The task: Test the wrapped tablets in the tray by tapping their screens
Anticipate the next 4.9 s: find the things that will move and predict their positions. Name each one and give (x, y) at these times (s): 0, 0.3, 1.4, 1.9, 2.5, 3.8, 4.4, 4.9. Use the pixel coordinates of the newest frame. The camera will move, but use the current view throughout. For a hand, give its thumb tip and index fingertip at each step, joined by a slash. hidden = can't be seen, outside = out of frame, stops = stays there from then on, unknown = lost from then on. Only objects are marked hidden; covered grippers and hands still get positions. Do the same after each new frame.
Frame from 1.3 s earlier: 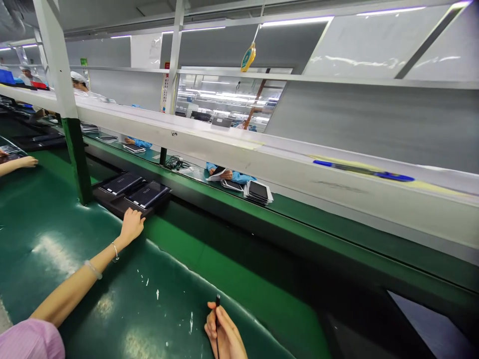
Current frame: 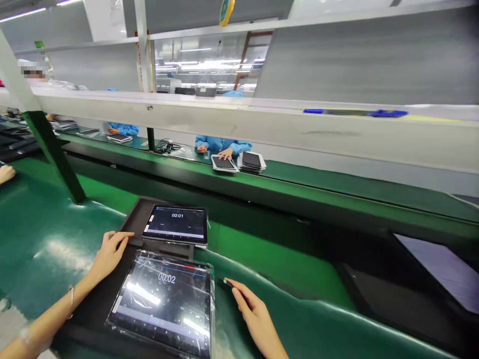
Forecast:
black tray holding two wrapped tablets: (152, 271) (156, 268) (158, 264) (161, 271) (161, 271) (161, 271) (161, 271) (166, 279)
black cable with plug: (230, 284) (231, 291) (221, 285) (230, 293) (230, 293) (230, 293) (230, 293) (240, 312)
left hand: (126, 237)/(132, 232) (135, 237)/(139, 236) (138, 243)/(135, 256) (181, 209)/(178, 207) (145, 273)/(150, 275) (153, 290)/(167, 280) (173, 215)/(176, 217) (162, 201)/(159, 204)
right hand: (234, 287)/(227, 283) (228, 290)/(224, 291) (227, 287)/(222, 279) (251, 284)/(240, 276) (247, 285)/(237, 280) (256, 281)/(245, 277) (254, 284)/(243, 283) (235, 294)/(239, 317)

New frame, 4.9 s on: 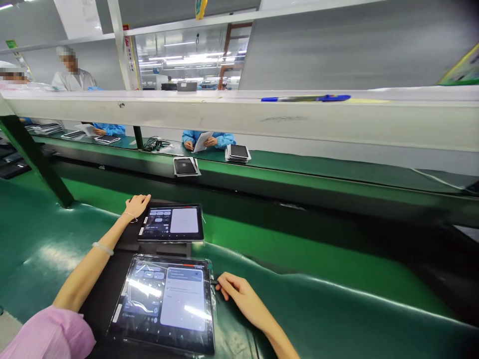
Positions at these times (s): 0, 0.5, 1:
black tray holding two wrapped tablets: (156, 269) (155, 279) (152, 276)
black cable with plug: (221, 289) (221, 313) (210, 290)
right hand: (219, 275)/(224, 295) (214, 304)/(222, 323) (206, 274)/(210, 297)

